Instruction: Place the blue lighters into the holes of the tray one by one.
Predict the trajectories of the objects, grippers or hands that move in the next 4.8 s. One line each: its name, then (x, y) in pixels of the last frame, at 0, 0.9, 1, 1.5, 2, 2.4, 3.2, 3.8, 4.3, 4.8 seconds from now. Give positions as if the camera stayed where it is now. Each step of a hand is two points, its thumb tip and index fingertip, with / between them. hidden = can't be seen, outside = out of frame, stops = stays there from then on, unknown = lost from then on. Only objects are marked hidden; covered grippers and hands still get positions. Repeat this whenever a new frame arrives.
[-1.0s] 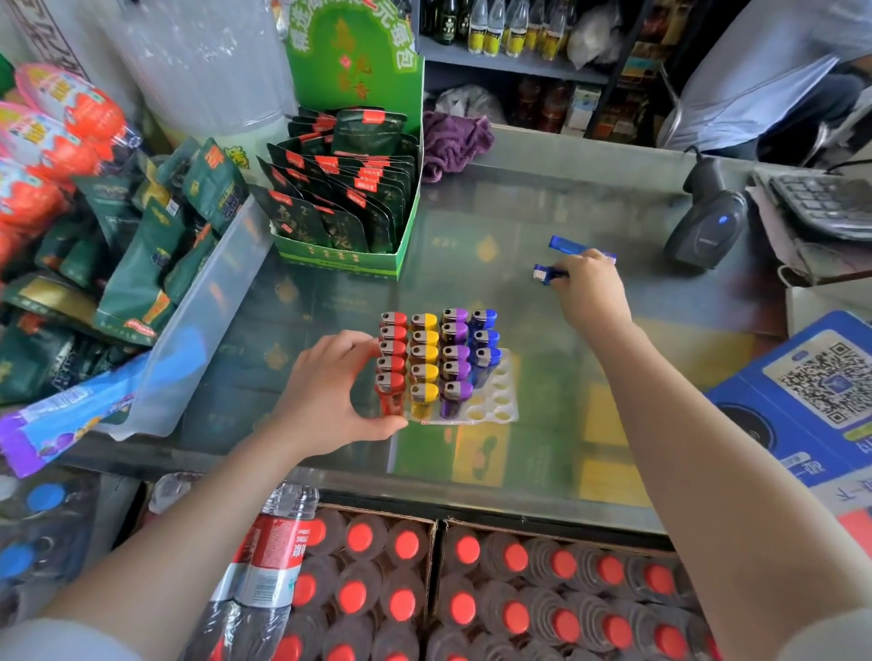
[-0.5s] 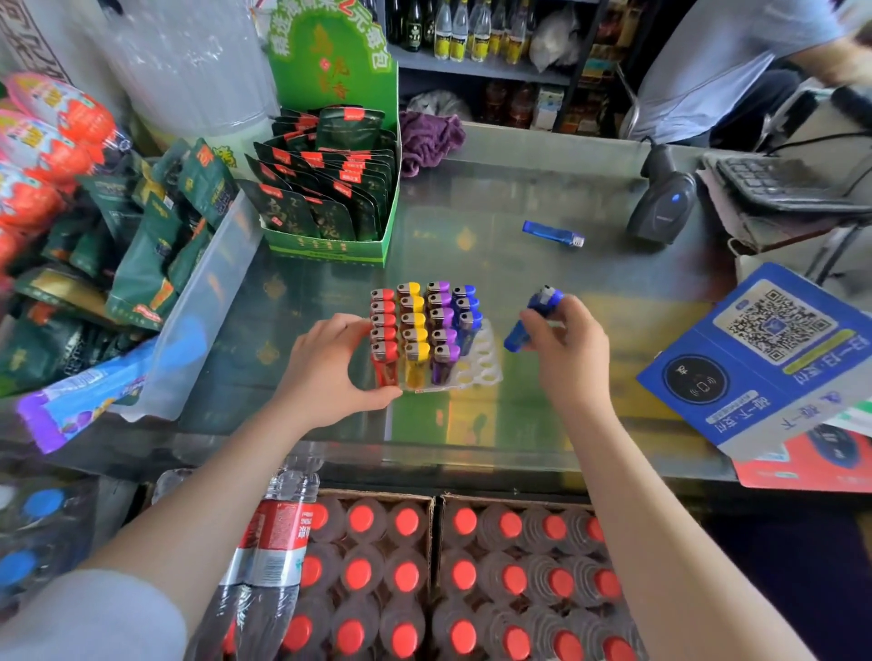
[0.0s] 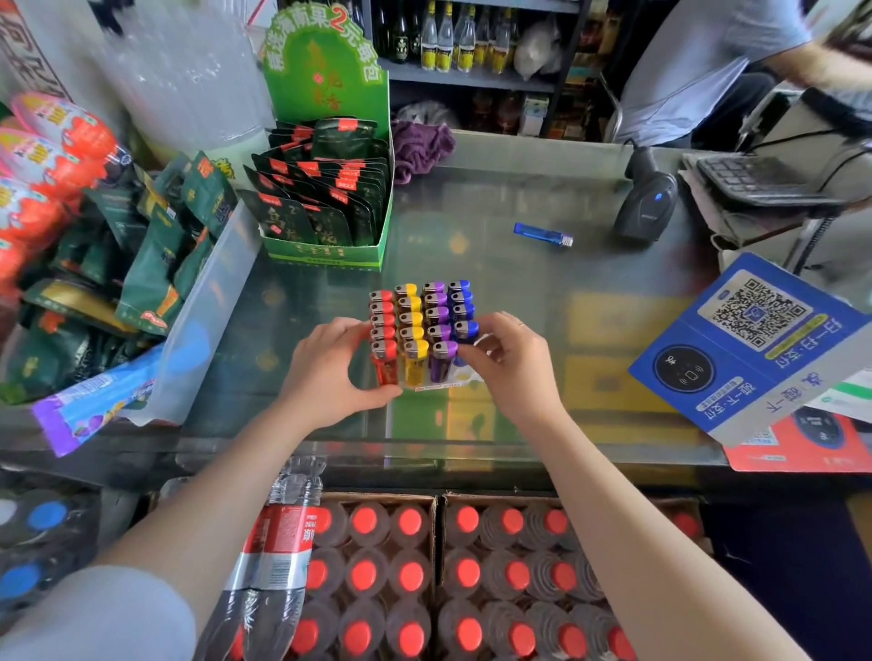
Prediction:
blue lighter: (542, 234) (542, 234) (542, 234) (542, 234) (503, 279) (506, 340) (475, 356) (481, 374) (465, 369) (462, 368)
left hand: (404, 386)/(383, 340) (401, 385)/(390, 346) (401, 384)/(390, 345) (408, 368)/(395, 335) (407, 368)/(395, 337) (398, 397)/(381, 348) stops
right hand: (457, 349)/(461, 341) (460, 352)/(481, 346) (457, 355)/(480, 352) (535, 247)/(535, 220) (522, 280)/(512, 257) (508, 327)/(493, 309) (462, 374)/(469, 379) (472, 384)/(471, 372) (462, 381)/(472, 374) (462, 381)/(472, 374)

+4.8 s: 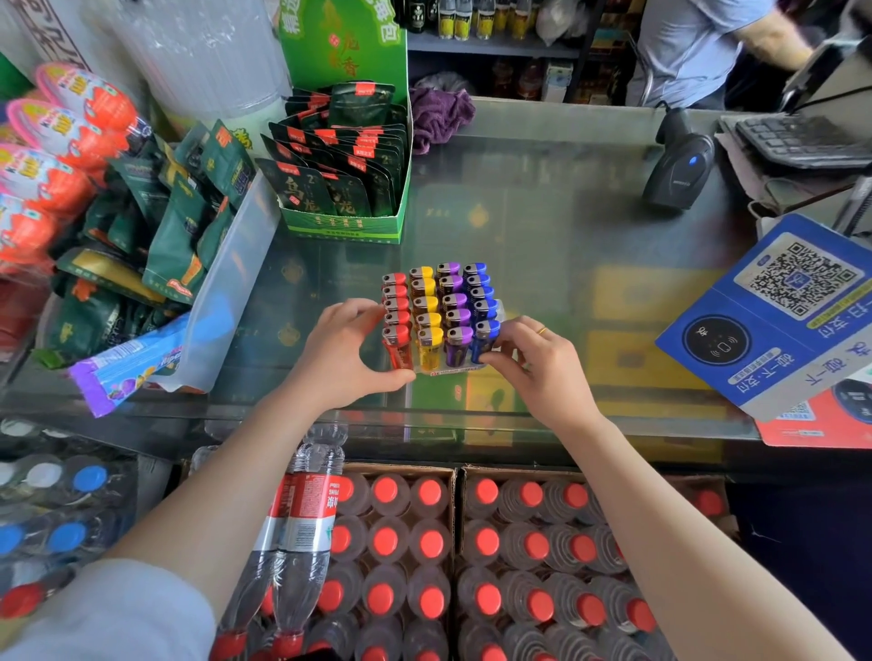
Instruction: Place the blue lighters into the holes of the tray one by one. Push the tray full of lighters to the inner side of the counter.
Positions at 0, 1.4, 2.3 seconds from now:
blue lighter: (484, 311) (413, 289) (369, 243)
blue lighter: (484, 338) (394, 304) (339, 249)
clear tray of colorful lighters: (441, 322) (371, 288) (327, 241)
left hand: (415, 369)/(400, 322) (318, 327)/(316, 318) (300, 287)/(298, 275)
right hand: (483, 353)/(493, 346) (392, 337)/(435, 287) (348, 289)/(389, 259)

